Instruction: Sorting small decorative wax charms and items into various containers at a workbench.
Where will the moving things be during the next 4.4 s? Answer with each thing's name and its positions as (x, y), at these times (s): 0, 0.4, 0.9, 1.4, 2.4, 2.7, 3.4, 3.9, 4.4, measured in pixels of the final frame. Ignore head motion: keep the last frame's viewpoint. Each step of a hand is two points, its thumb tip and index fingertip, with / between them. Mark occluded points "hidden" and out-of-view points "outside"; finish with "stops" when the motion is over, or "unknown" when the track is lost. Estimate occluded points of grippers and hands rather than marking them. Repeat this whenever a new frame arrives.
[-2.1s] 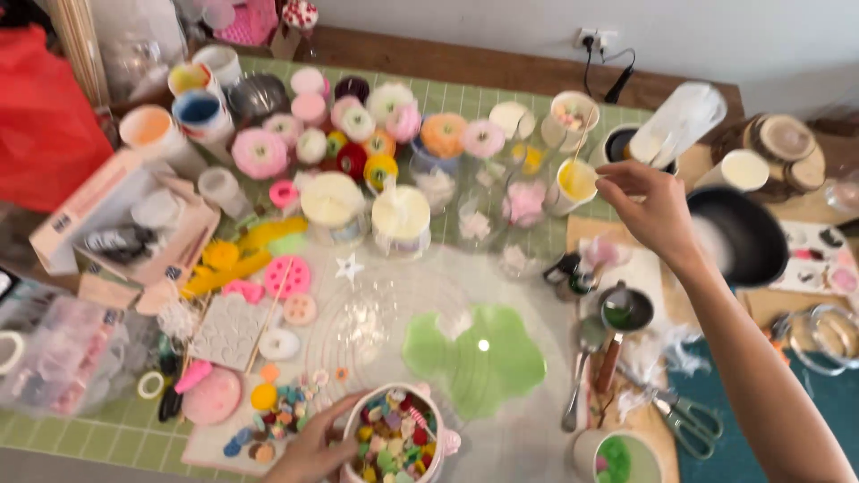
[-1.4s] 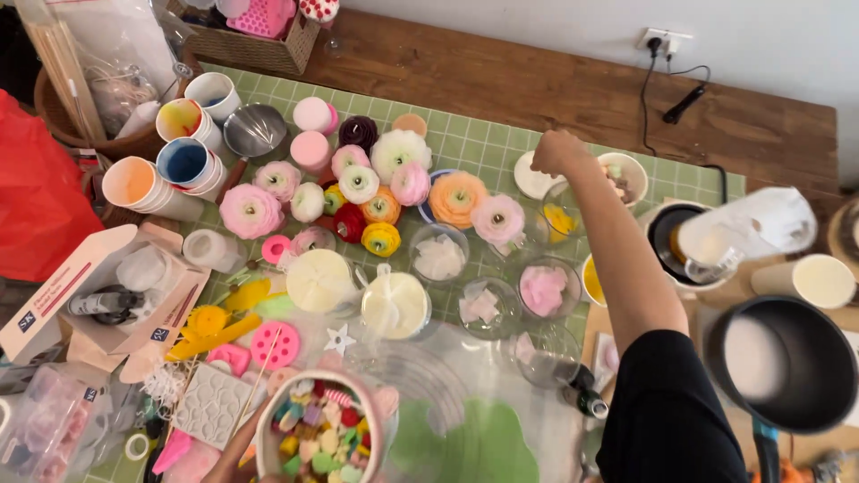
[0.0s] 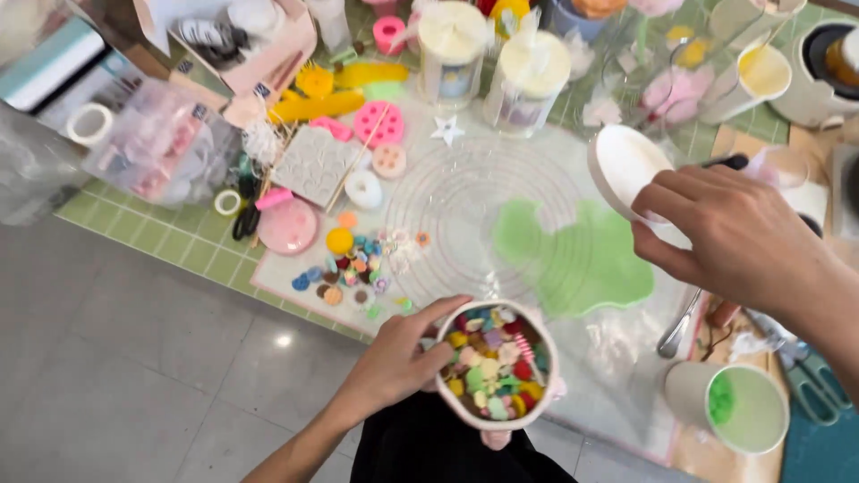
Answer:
pink ceramic jar of wax charms: (494, 365) (495, 353) (532, 318) (625, 359) stops
small round white dish: (634, 174) (640, 211) (549, 280) (480, 309) (454, 296) (453, 293) (455, 294) (465, 295) (458, 293)
round blue wax charm: (314, 274) (314, 274) (314, 274) (314, 274) (331, 251) (331, 242) (329, 220) (456, 291) (436, 277)
brown heart wax charm: (330, 278) (330, 278) (330, 278) (330, 278) hidden hidden (342, 224) (407, 260) (470, 295)
round orange cookie charm: (331, 295) (331, 295) (331, 295) (331, 295) (331, 295) (331, 295) (331, 295) (331, 295) (341, 268)
small brown cookie charm: (322, 290) (322, 290) (322, 290) (322, 290) (322, 290) (322, 290) (322, 290) (322, 290) (336, 260)
left hand: (442, 350)/(461, 303) (472, 308)/(488, 257) (517, 275)/(521, 234) (417, 288)/(425, 280) (346, 258)/(343, 236) (346, 255)/(352, 238) (327, 226)/(325, 210) (471, 301)/(470, 279) (348, 269)/(340, 246)
right hand: (634, 228)/(653, 215) (658, 277)/(666, 261) (579, 332)/(589, 325) (481, 353)/(488, 347) (455, 336)/(478, 276) (454, 335)/(481, 273) stops

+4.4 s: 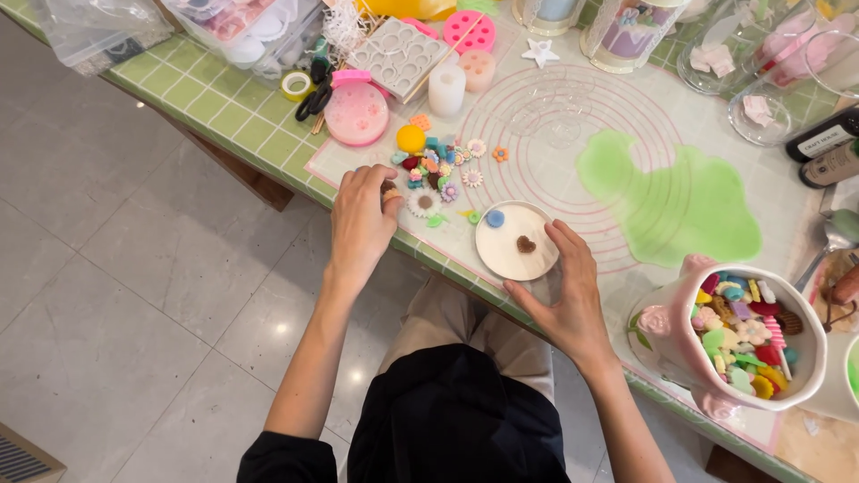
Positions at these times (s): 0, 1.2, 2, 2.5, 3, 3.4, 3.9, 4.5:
round orange cookie charm: (392, 196) (502, 258) stops
small brown cookie charm: (388, 186) (512, 248) stops
dark red wax charm: (411, 162) (409, 164) (488, 211) (527, 225) stops
blue heart wax charm: (354, 177) (354, 177) (354, 177) (354, 177) (354, 177) (367, 177) (384, 176) (534, 275)
left hand: (397, 200)/(391, 174) (401, 181)/(413, 159) (487, 226)/(481, 211) (497, 231)/(515, 213) (486, 240)/(496, 230) (424, 179)/(430, 164) (389, 185)/(392, 158) (421, 117)/(425, 113)
right hand: (508, 287)/(552, 224) (510, 286)/(535, 242) (511, 286)/(549, 230) (510, 286)/(549, 228) (505, 290)/(519, 256) (504, 294)/(515, 253) (502, 290)/(547, 220) (503, 288)/(552, 218)

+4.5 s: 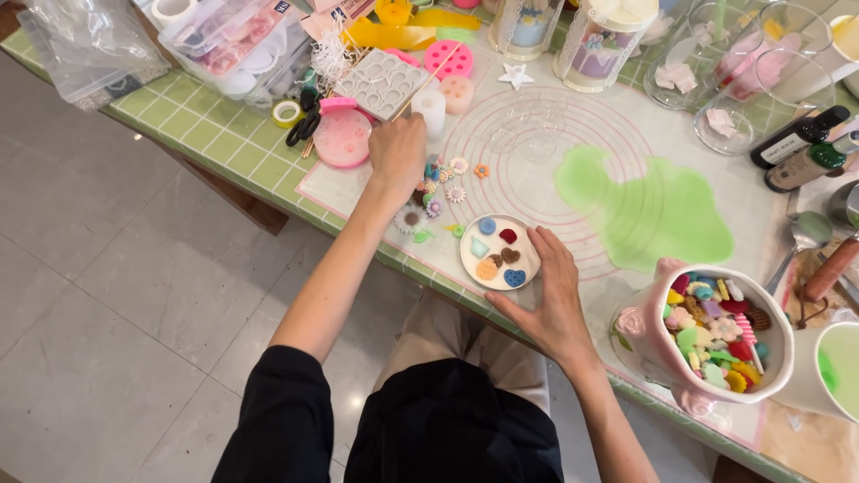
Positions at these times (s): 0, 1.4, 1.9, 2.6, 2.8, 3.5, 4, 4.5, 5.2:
white daisy charm with brown center: (412, 219) (421, 214) (372, 184) hidden hidden hidden hidden hidden (369, 183)
left hand: (408, 137)/(412, 132) (431, 227)/(414, 181) (370, 182)/(364, 157) (409, 178)/(418, 167) (415, 198)/(433, 182) (421, 164)/(426, 165) (423, 177)/(424, 165) (442, 188)/(450, 169) (447, 192)/(450, 182)

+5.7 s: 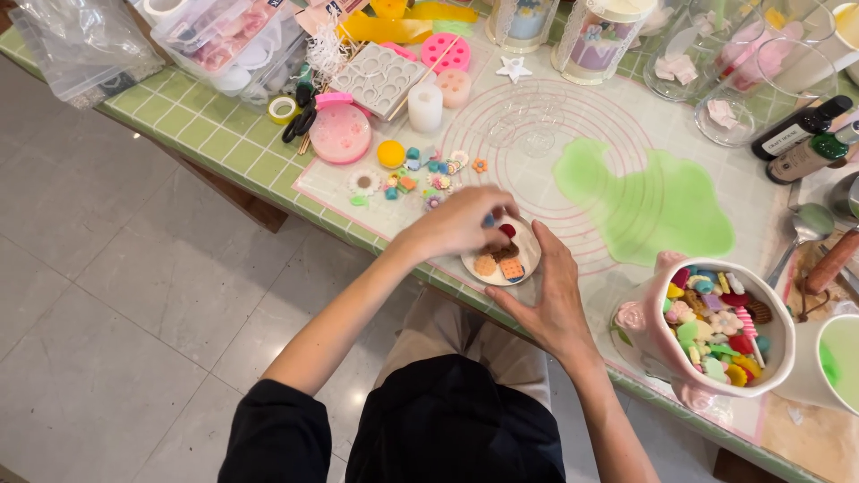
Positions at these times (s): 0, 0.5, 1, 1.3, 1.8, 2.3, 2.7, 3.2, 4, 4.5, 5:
green square wax charm: hidden hidden hidden hidden (440, 198) (473, 229) (505, 257) stops
left hand: (499, 240)/(503, 223) (394, 191)/(399, 176) (402, 197)/(409, 177) (400, 193)/(405, 178) (436, 211)/(445, 193) (507, 250)/(507, 233) (448, 235)/(467, 220) (405, 195)/(409, 175) (410, 168)/(421, 154) (429, 147)/(436, 143) (423, 158)/(436, 153)

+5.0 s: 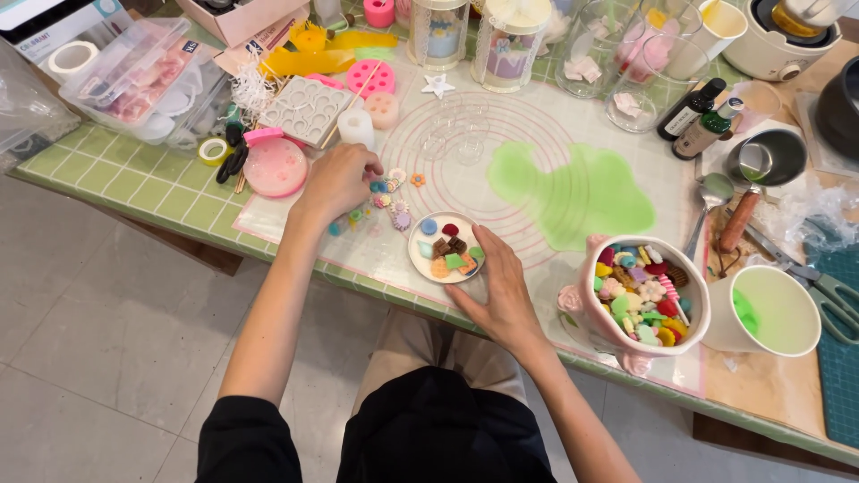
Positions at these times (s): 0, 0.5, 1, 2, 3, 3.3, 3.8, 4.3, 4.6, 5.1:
left hand: (364, 180)/(376, 174) (374, 169)/(379, 160) (383, 175)/(380, 162) (618, 336)/(614, 295) (424, 181)/(428, 167) (342, 175)/(353, 160) (769, 259)/(799, 259) (627, 275)/(648, 259) (596, 295)/(602, 272) (599, 286)/(608, 268)
right hand: (451, 289)/(479, 225) (450, 291)/(478, 228) (464, 369)/(482, 351) (683, 311)/(687, 289) (646, 301)/(655, 282) (658, 286)/(648, 275) outside (780, 321)/(784, 306) (659, 304)/(666, 281) (654, 293)/(671, 280)

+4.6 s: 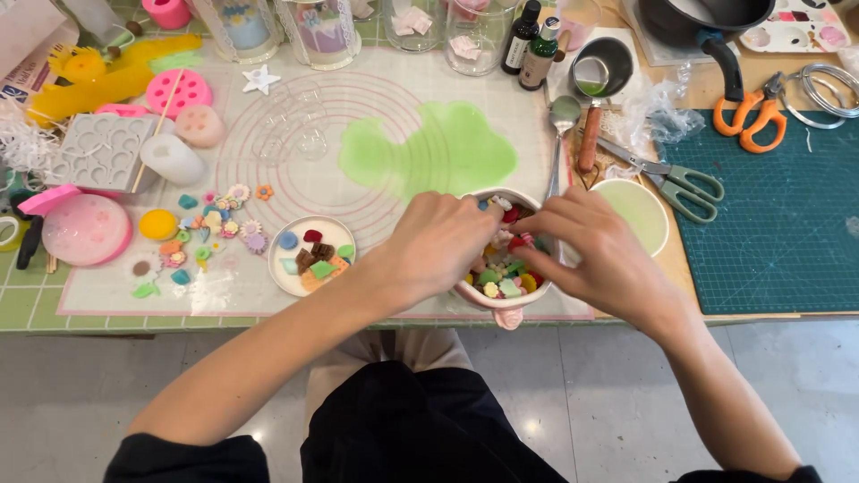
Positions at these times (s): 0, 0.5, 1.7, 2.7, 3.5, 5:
pale pink flower wax charm: hidden hidden (515, 219) (263, 200) stops
cream flower wax charm: hidden hidden (353, 209) (186, 224) hidden hidden
left hand: (473, 260)/(471, 236) (474, 250)/(478, 229) (362, 225)/(363, 208) (186, 233)/(190, 228) (188, 237)/(191, 210) (473, 220)/(489, 209)
right hand: (519, 256)/(520, 231) (517, 245)/(529, 227) (524, 219)/(506, 202) (262, 200)/(268, 188) (225, 258)/(223, 243) (493, 332)/(484, 310)

